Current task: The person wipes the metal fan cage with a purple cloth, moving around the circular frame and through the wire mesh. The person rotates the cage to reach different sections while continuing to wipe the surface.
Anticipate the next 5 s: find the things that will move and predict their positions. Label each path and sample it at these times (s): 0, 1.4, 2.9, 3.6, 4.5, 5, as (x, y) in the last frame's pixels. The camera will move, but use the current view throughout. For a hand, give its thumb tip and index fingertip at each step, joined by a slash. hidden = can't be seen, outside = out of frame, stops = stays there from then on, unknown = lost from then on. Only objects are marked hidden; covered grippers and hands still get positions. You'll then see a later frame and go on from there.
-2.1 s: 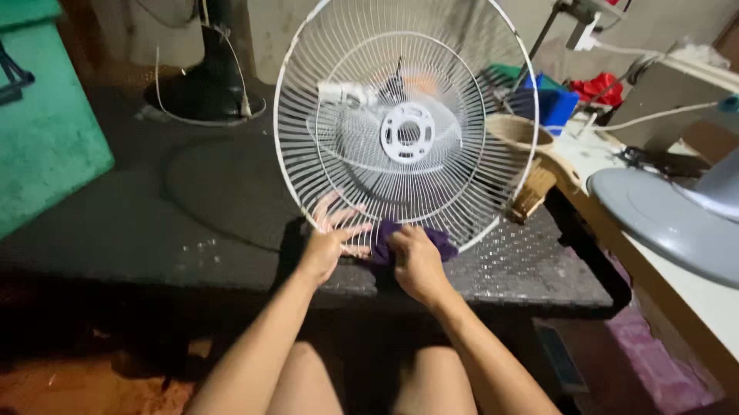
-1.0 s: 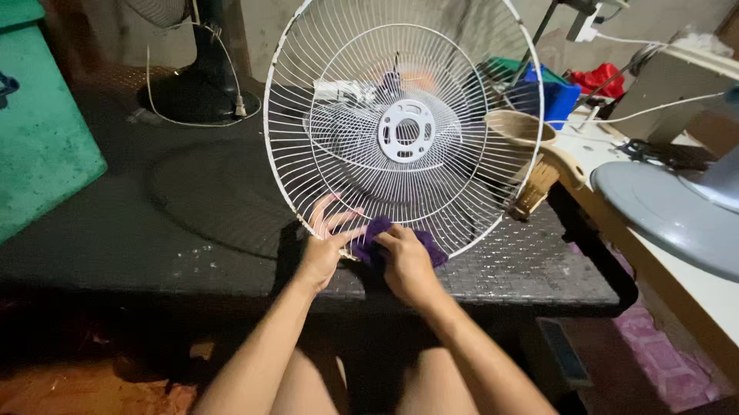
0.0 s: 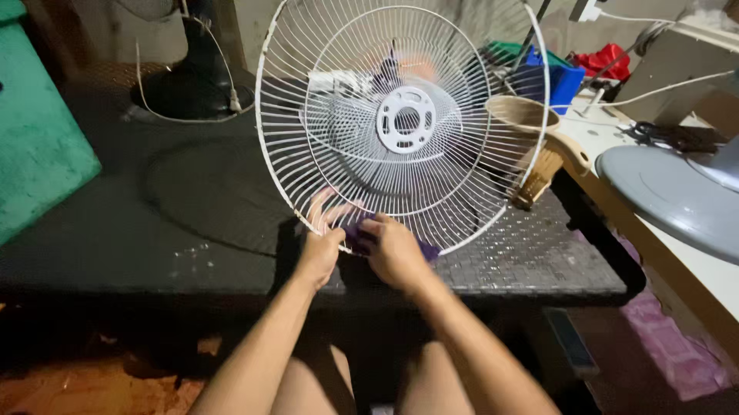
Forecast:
white wire fan cage: (404, 114) (412, 116) (397, 129) (400, 112) (411, 113) (411, 116)
purple cloth: (369, 234) (396, 183) (365, 242) (386, 230) (362, 198) (341, 192)
left hand: (344, 238)/(336, 190) (353, 232)/(336, 190) (287, 166)/(309, 173) (340, 215)/(333, 189) (343, 218)/(335, 185) (337, 225)/(338, 188)
right hand: (366, 244)/(362, 229) (397, 189)/(400, 178) (365, 249)/(375, 246) (381, 235)/(378, 226) (363, 207)/(378, 199) (340, 190)/(354, 182)

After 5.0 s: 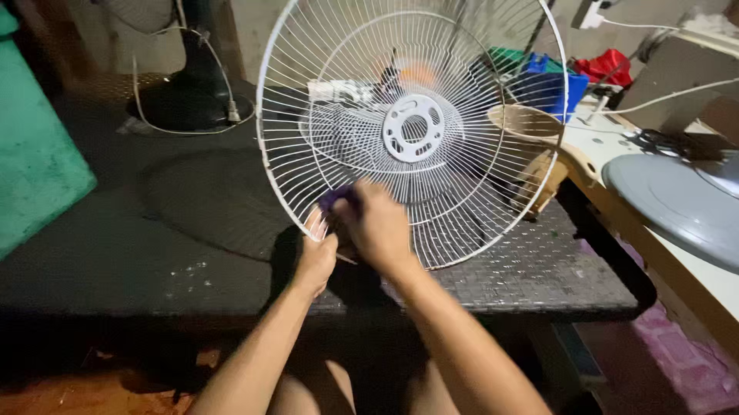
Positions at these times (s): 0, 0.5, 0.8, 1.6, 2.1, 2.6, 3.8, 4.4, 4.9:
white wire fan cage: (413, 123) (411, 122) (409, 120) (402, 117) (399, 114) (409, 118) (369, 125) (411, 122) (403, 121)
purple cloth: (342, 205) (395, 220) (358, 208) (359, 205) (375, 189) (370, 209) (362, 224) (377, 203) (397, 237)
left hand: (338, 238)/(338, 200) (341, 231)/(336, 199) (339, 236)/(335, 198) (339, 235)/(332, 196) (338, 233)/(330, 198) (339, 233)/(333, 197) (249, 147)/(253, 149) (289, 178)/(308, 177) (299, 192)/(317, 188)
right hand: (340, 203)/(355, 195) (393, 220)/(389, 214) (363, 215)/(358, 205) (353, 214)/(360, 208) (381, 192)/(388, 195) (378, 191)/(383, 198) (360, 231)/(378, 225) (374, 198)/(385, 189) (398, 212)/(408, 206)

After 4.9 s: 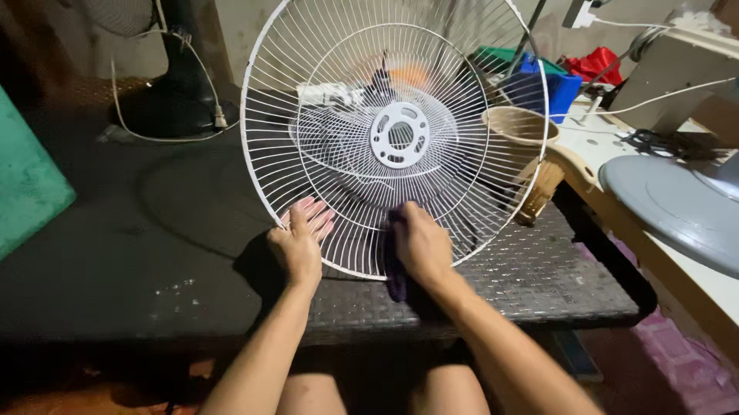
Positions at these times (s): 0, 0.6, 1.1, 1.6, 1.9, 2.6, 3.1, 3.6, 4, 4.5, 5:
purple cloth: (395, 248) (427, 244) (402, 258) (388, 258) (395, 212) (344, 248) (362, 250) (399, 249) (384, 245) (377, 242) (362, 235)
right hand: (396, 223)/(406, 216) (433, 210)/(438, 203) (394, 258)/(397, 247) (383, 253)/(388, 248) (387, 212)/(402, 217) (354, 279)/(336, 253) (369, 268)/(362, 250) (425, 268)/(399, 253) (403, 255)/(391, 237) (365, 255)/(373, 243) (339, 252)/(365, 230)

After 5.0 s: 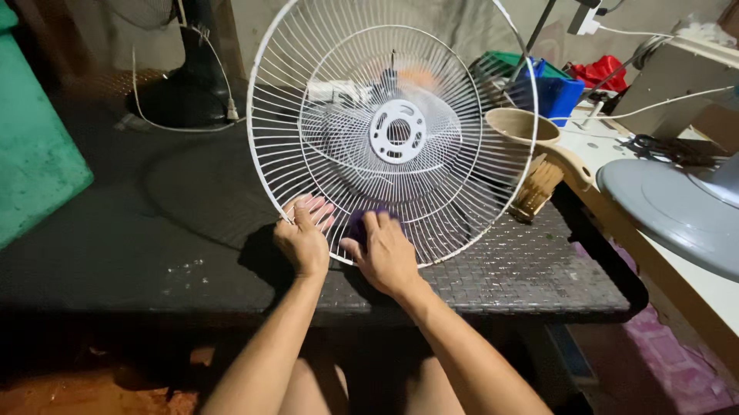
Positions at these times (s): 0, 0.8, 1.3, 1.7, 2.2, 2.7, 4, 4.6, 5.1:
purple cloth: (365, 224) (354, 239) (358, 249) (349, 247) (357, 252) (368, 238) (389, 173) (379, 234) (381, 201)
right hand: (342, 239)/(368, 219) (346, 224)/(351, 214) (343, 243)/(343, 236) (339, 247)/(339, 246) (350, 253)/(351, 251) (359, 241)/(361, 231) (366, 193)/(392, 155) (394, 237)/(381, 222) (369, 207)/(377, 201)

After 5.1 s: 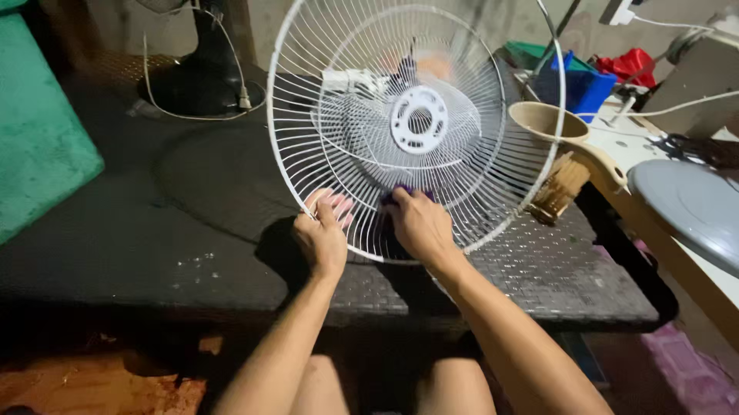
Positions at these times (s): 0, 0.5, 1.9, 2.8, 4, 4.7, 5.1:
white wire fan cage: (418, 116) (407, 118) (430, 127) (422, 126) (425, 119) stops
purple cloth: (401, 199) (387, 239) (429, 219) (415, 197) (407, 187) stops
left hand: (324, 200)/(330, 191) (318, 199)/(324, 189) (316, 171)/(328, 169) (320, 182)/(326, 173) stops
right hand: (389, 206)/(397, 199) (387, 240)/(382, 237) (423, 234)/(437, 217) (401, 203)/(414, 198) (408, 199)/(407, 181) (396, 209)/(406, 197) (397, 212)/(406, 191)

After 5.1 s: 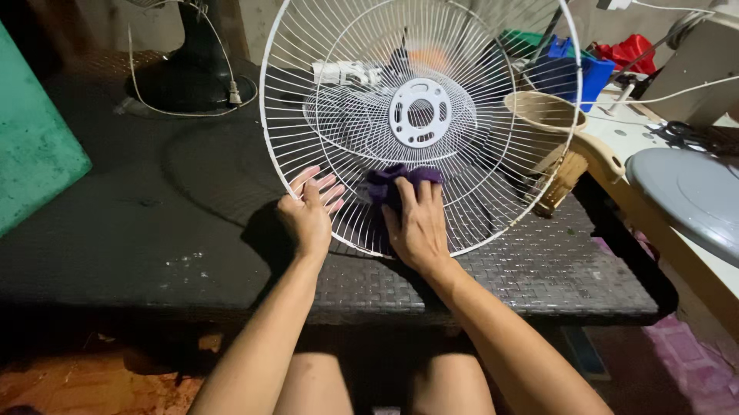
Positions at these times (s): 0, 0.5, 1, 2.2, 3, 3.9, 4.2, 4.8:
white wire fan cage: (419, 111) (418, 111) (419, 111) (417, 112) (402, 122) (402, 121) (410, 113) (417, 112)
purple cloth: (400, 183) (389, 191) (385, 196) (389, 230) (382, 236) (377, 228) (389, 209) (389, 211)
right hand: (389, 207)/(398, 185) (388, 213)/(392, 191) (387, 216)/(387, 197) (381, 240)/(396, 237) (368, 240)/(388, 232) (376, 237)/(389, 234) (379, 227)/(392, 212) (399, 237)/(393, 211)

